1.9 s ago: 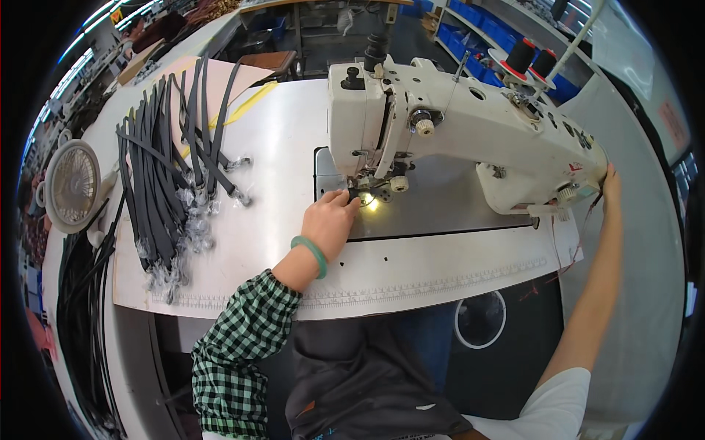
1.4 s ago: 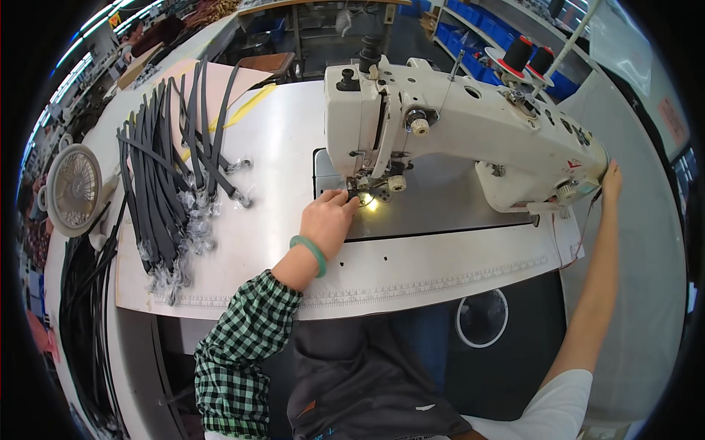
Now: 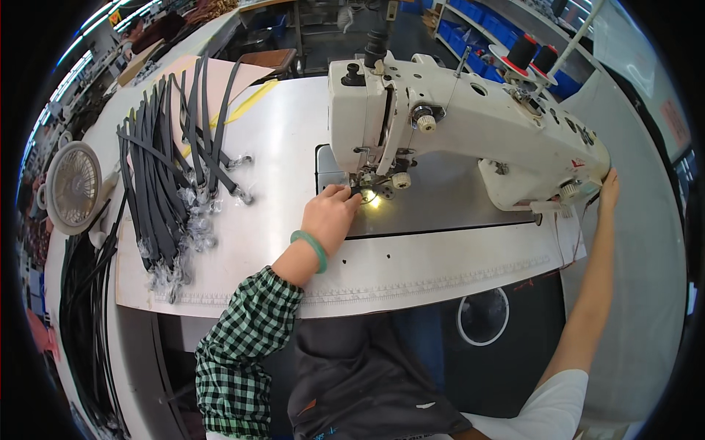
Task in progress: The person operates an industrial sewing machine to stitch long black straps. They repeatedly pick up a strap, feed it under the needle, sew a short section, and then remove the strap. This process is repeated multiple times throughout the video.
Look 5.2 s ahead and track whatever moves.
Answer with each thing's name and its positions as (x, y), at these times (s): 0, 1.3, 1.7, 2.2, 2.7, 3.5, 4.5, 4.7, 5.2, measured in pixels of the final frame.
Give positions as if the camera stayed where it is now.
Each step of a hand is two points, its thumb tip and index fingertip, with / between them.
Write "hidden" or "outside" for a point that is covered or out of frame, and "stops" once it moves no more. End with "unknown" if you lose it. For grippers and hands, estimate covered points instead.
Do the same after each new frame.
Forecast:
black strap with metal clasp: (355, 190) (362, 186) (356, 189) (352, 188) (361, 187) (329, 116) stops
black strap with metal clasp: (220, 123) (220, 123) (220, 123) (220, 123) (220, 123) (220, 123) (217, 106) (240, 136) (254, 143)
thread snips on a red string: (592, 202) (596, 201) (593, 201) (589, 199) hidden hidden (418, 273) (418, 271) (414, 276)
left hand: (349, 208)/(357, 198) (353, 204)/(360, 193) (350, 209)/(357, 198) (347, 205)/(356, 195) (352, 208)/(359, 193) (258, 178)/(272, 160) (223, 173)/(235, 164) (231, 183)/(230, 175) (270, 185)/(275, 177)
right hand: (613, 167)/(606, 171) (616, 176)/(611, 177) (613, 171)/(603, 171) (613, 172)/(603, 173) (611, 186)/(604, 181) (607, 198)/(604, 196) (404, 271)/(407, 267) (404, 269)/(405, 265) (402, 274)/(404, 270)

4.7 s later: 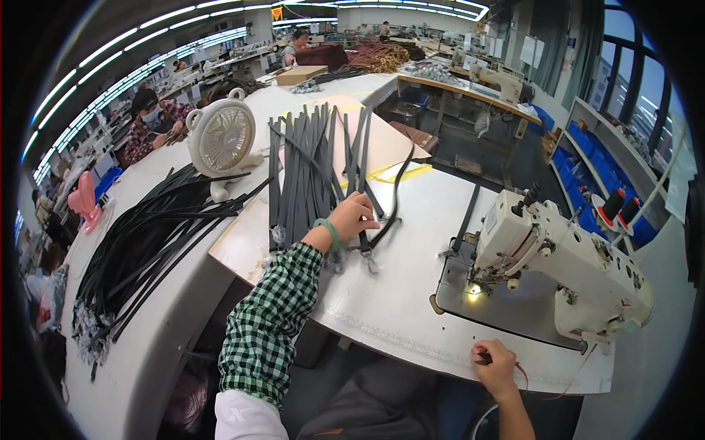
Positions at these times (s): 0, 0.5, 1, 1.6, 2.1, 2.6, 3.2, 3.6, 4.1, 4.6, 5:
black strap with metal clasp: (397, 198) (405, 209) (406, 159) (389, 364) (429, 376) (435, 374) (432, 349) (433, 346) (427, 339) (434, 343) (434, 345)
black strap with metal clasp: (361, 181) (368, 200) (359, 233) (359, 233) (365, 204) (370, 190) stops
thread snips on a red string: (484, 356) (480, 359) (480, 356) (387, 398) (425, 426) (433, 411) (444, 391) (538, 379) (606, 355) (642, 335) (637, 338)
left hand: (370, 229)/(371, 223) (399, 247)/(405, 243) (333, 184)/(328, 174) (408, 316)/(407, 325) (393, 299)/(403, 272) (407, 291)/(429, 289) (434, 291)/(449, 270) (443, 297)/(456, 288) (445, 295)/(453, 286) (447, 295)/(461, 284) (446, 294)/(461, 282)
right hand: (474, 352)/(477, 348) (470, 355)/(475, 352) (472, 352)/(475, 348) (404, 379)/(370, 374) (414, 414)/(403, 404) (417, 402)/(403, 398) (437, 381)/(440, 375) (543, 358)/(534, 358) (652, 304)/(650, 308) (656, 296)/(649, 307) (652, 308)/(647, 313)

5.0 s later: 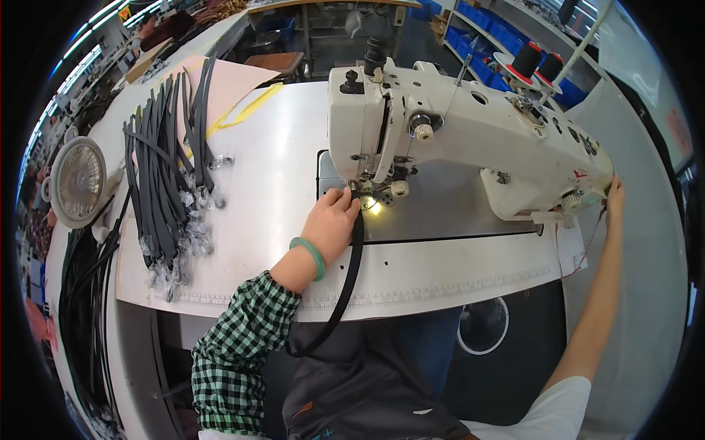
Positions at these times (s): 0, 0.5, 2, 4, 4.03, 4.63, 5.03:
thread snips on a red string: (604, 208) (607, 204) hidden (602, 199) (606, 202) (573, 225) (529, 250)
right hand: (614, 176)/(609, 181) (613, 171)/(606, 179) (614, 164)/(610, 172) (612, 162)/(609, 173) (611, 164)/(607, 176) (617, 159)/(615, 166) (607, 201)/(600, 199)

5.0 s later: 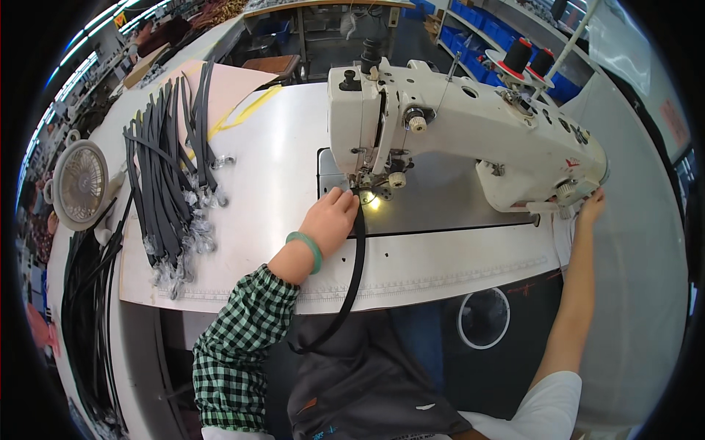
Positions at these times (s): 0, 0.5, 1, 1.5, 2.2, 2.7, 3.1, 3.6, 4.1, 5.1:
black strap with metal clasp: hidden hidden hidden hidden hidden (304, 139) (303, 146) (302, 149) (265, 136) hidden
black strap with metal clasp: (355, 283) (367, 279) (369, 265) (377, 257) (367, 261) (364, 280) (364, 280) (372, 279) (374, 265) (367, 265)
thread snips on a red string: (522, 238) (419, 286) (386, 288) (397, 285) (399, 274) (370, 216) (344, 185) (385, 283) (384, 275) (378, 281)
left hand: (343, 215)/(355, 199) (346, 230)/(358, 221) (339, 220)/(354, 209) (356, 138)/(348, 121) (359, 138)/(357, 119) (307, 210)/(309, 185) (315, 214)/(317, 188) (315, 217)/(315, 188) (269, 184)/(263, 157) (219, 250)/(224, 235)
right hand: (599, 188)/(592, 187) (401, 278)/(394, 260) (371, 285)/(366, 270) (379, 279)/(369, 264) (377, 269)/(371, 251) (376, 222)/(380, 205) (354, 204)/(355, 192) (368, 274)/(361, 262) (368, 266)/(365, 256) (365, 271)/(365, 261)

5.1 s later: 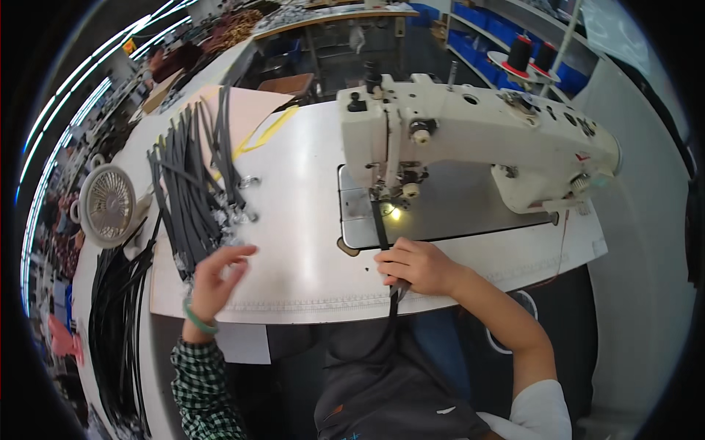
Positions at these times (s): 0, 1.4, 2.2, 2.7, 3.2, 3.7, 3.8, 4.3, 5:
black strap with metal clasp: (390, 275) (383, 255) (381, 244) (379, 227) (379, 223) (378, 218) (378, 214) (374, 208) hidden
thread snips on a red string: (400, 289) (397, 298) (398, 297) (400, 296) (401, 295) (401, 295) (402, 296) (422, 306) (572, 222)
left hand: (246, 264)/(251, 250) (375, 248)/(379, 220) unknown
right hand: (388, 281)/(387, 271) (384, 293)/(391, 281) (386, 293)/(388, 279) (385, 290)/(391, 279) (387, 288)/(391, 277) (388, 290)/(389, 276) (390, 290)/(393, 276) (411, 300)/(412, 284) (553, 217)/(543, 206)

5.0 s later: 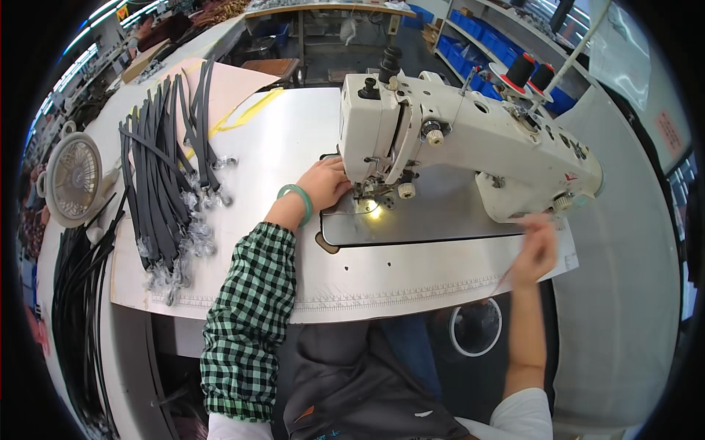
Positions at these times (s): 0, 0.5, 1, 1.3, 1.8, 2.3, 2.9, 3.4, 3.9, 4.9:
black strap with metal clasp: hidden hidden (275, 142) (287, 144) (282, 147) (286, 148) (285, 147) (272, 191) (309, 196) (294, 238)
thread snips on a red string: (548, 233) (585, 206) (580, 213) (589, 204) (587, 208) (593, 205) (598, 201) (593, 202) (557, 213) (386, 253)
left hand: (345, 186)/(349, 182) (340, 186)/(344, 182) (341, 205)/(336, 200) (343, 204)/(339, 200) (343, 199)/(340, 194) (344, 197)/(341, 192) (342, 196)/(339, 192) (359, 243)/(356, 232) (363, 244)/(359, 231) (349, 292)/(354, 273)
right hand: (538, 227)/(529, 216) (595, 174)/(589, 183) (595, 180)/(587, 188) (592, 195)/(583, 189) (593, 195)/(586, 196) (595, 195)/(588, 195) (602, 181)/(592, 185) (593, 193)/(584, 190) (543, 225)/(535, 224) (392, 248)/(373, 236)

